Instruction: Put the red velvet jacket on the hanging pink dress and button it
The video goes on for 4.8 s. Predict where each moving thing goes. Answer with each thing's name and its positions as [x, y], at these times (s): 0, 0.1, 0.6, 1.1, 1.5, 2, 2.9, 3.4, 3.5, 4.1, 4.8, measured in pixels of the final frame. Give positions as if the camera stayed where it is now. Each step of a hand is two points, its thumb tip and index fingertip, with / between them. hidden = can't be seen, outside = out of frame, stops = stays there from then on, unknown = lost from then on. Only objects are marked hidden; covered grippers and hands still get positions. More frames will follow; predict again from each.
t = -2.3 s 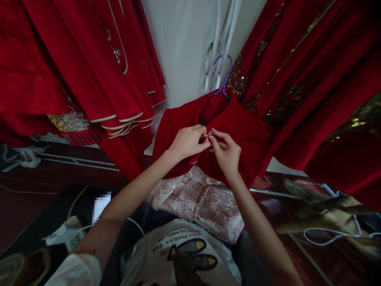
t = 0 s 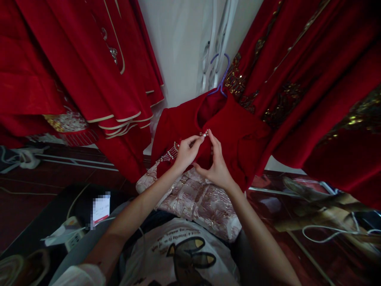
left hand: [203, 137]/[206, 140] [200, 135]/[206, 140] [202, 139]/[210, 140] [203, 141]/[214, 141] [212, 149]/[219, 150] [181, 147]/[174, 141] [180, 146]/[177, 142] [176, 141]/[176, 141] [177, 142]/[178, 141] [181, 147]/[181, 143] [173, 168]/[171, 163]
right hand: [196, 163]/[210, 132] [194, 167]/[209, 135] [198, 164]/[212, 140] [209, 160]/[216, 141] [231, 161]/[231, 150] [225, 172]/[222, 161] [187, 144]/[187, 140] [184, 145]/[181, 142] [185, 145]/[182, 142] [185, 144]/[181, 142] [191, 169]/[193, 165]

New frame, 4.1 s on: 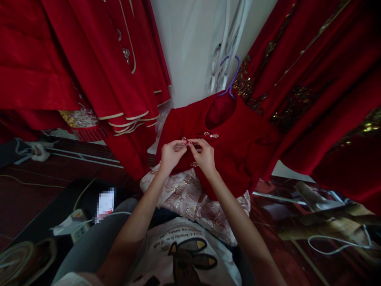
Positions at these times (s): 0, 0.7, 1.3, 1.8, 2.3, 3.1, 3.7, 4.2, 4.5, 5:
left hand: [187, 147]/[187, 143] [178, 167]/[176, 162] [184, 168]/[182, 168] [184, 170]/[183, 169] [184, 171]/[184, 171] [185, 172]/[184, 169] [188, 171]/[185, 170] [191, 176]/[187, 175] [191, 158]/[190, 153] [189, 147]/[190, 145]
right hand: [191, 144]/[188, 142] [196, 169]/[198, 166] [187, 172]/[190, 168] [187, 167]/[188, 167] [189, 169]/[186, 168] [193, 170]/[191, 167] [191, 171]/[191, 170] [192, 177]/[192, 174] [199, 178]/[199, 175] [198, 178]/[198, 176]

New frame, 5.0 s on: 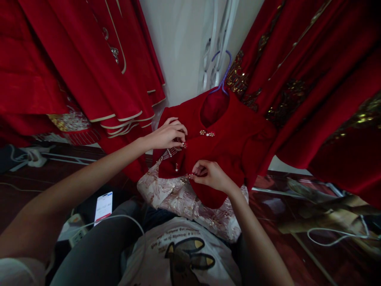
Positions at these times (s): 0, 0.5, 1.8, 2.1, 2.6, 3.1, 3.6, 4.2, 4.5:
red velvet jacket: [211, 142] [212, 143] [212, 144] [214, 117] [220, 111] [219, 126] [252, 184] stops
pink brocade dress: [190, 202] [190, 202] [190, 202] [190, 202] [190, 202] [199, 180] [200, 180] [203, 179] [201, 185]
purple wire hanger: [221, 87] [221, 87] [221, 87] [221, 87] [221, 87] [221, 87] [221, 87] [223, 101] [226, 103]
left hand: [184, 146]/[184, 145] [192, 144]/[195, 140] [200, 136]/[196, 136] [179, 130]/[178, 133] unknown
right hand: [193, 178]/[194, 175] [199, 180]/[200, 176] [210, 124]/[209, 117] [223, 131]/[248, 118] [258, 118]/[266, 123] [269, 116]/[268, 127] [264, 123]/[260, 121] [284, 140]/[281, 136] [252, 147]/[249, 147]

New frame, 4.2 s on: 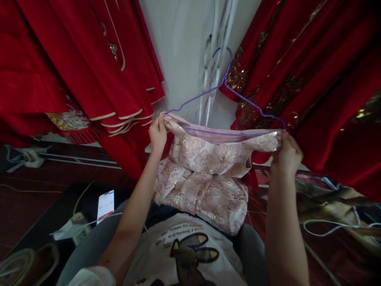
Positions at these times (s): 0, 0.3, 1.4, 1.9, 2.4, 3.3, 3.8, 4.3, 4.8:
red velvet jacket: [251, 176] [251, 176] [251, 176] [251, 176] [251, 176] [251, 176] [251, 176] [159, 150] [177, 123]
purple wire hanger: [224, 97] [227, 99] [210, 101] [220, 101] [221, 99] [225, 98] [222, 99] [222, 95] [225, 94]
left hand: [162, 117]/[167, 115] [172, 135]/[174, 144] [194, 137]/[192, 140] [217, 148]/[212, 147] [212, 140]/[210, 143] [157, 103]/[159, 113] [157, 115]/[161, 119] [161, 138]/[161, 139] [194, 88]/[190, 88]
right hand: [284, 135]/[281, 131] [253, 142]/[250, 142] [290, 144]/[286, 141] [267, 106]/[263, 106] [256, 109]/[252, 113] [261, 107]/[257, 109] [254, 111]/[247, 116] [254, 110]/[249, 115] [252, 113]/[250, 114]

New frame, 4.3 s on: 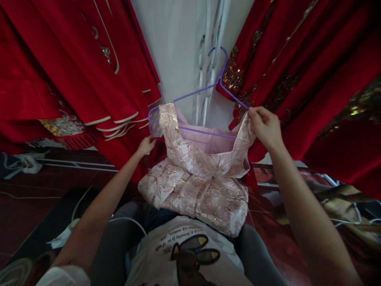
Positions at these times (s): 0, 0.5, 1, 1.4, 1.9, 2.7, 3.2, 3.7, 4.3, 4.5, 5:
red velvet jacket: [156, 153] [174, 126] [181, 129] [183, 131] [198, 120] [214, 122] [208, 138] stops
pink brocade dress: [201, 175] [204, 178] [193, 203] stops
purple wire hanger: [217, 97] [217, 97] [217, 97] [214, 96] [218, 85] stops
left hand: [158, 140]/[159, 141] [188, 90]/[185, 90] [195, 105]/[192, 112] [195, 107]/[188, 115] [196, 106]/[189, 114] [199, 111]/[192, 117] [196, 119]/[191, 117] [184, 143]/[187, 140] [193, 141]/[189, 136] [193, 139]/[194, 134] [202, 139]/[201, 138]
right hand: [250, 110]/[246, 115] [248, 114]/[246, 115] [232, 95]/[221, 122] [223, 92]/[223, 108] [233, 101]/[231, 97] [273, 133]/[266, 125] [208, 137]/[211, 124] [202, 140]/[208, 131] [199, 143]/[204, 132] [202, 139]/[204, 133] [207, 137]/[204, 132]

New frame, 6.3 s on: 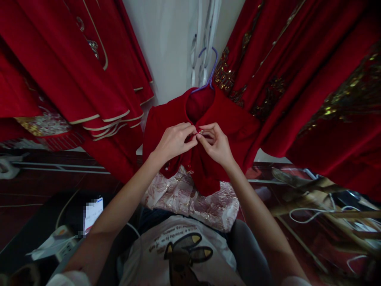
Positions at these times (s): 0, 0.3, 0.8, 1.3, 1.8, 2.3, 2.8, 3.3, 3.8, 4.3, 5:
left hand: [195, 138]/[195, 139] [197, 140]/[198, 139] [196, 138]/[195, 137] [192, 138]/[190, 137] [190, 148]/[189, 145] [173, 149]/[167, 143] [173, 147]/[172, 142] [172, 146]/[172, 143] [164, 176]/[166, 171] [173, 177]/[175, 170] [174, 169]/[174, 169]
right hand: [198, 137]/[202, 131] [199, 138]/[202, 130] [200, 147]/[208, 134] [201, 159]/[208, 151] [209, 168]/[215, 157] [176, 146]/[174, 142] [176, 144]/[172, 141] [175, 143]/[173, 140] [187, 172]/[189, 168] [181, 170]/[185, 167] [178, 169]/[179, 165]

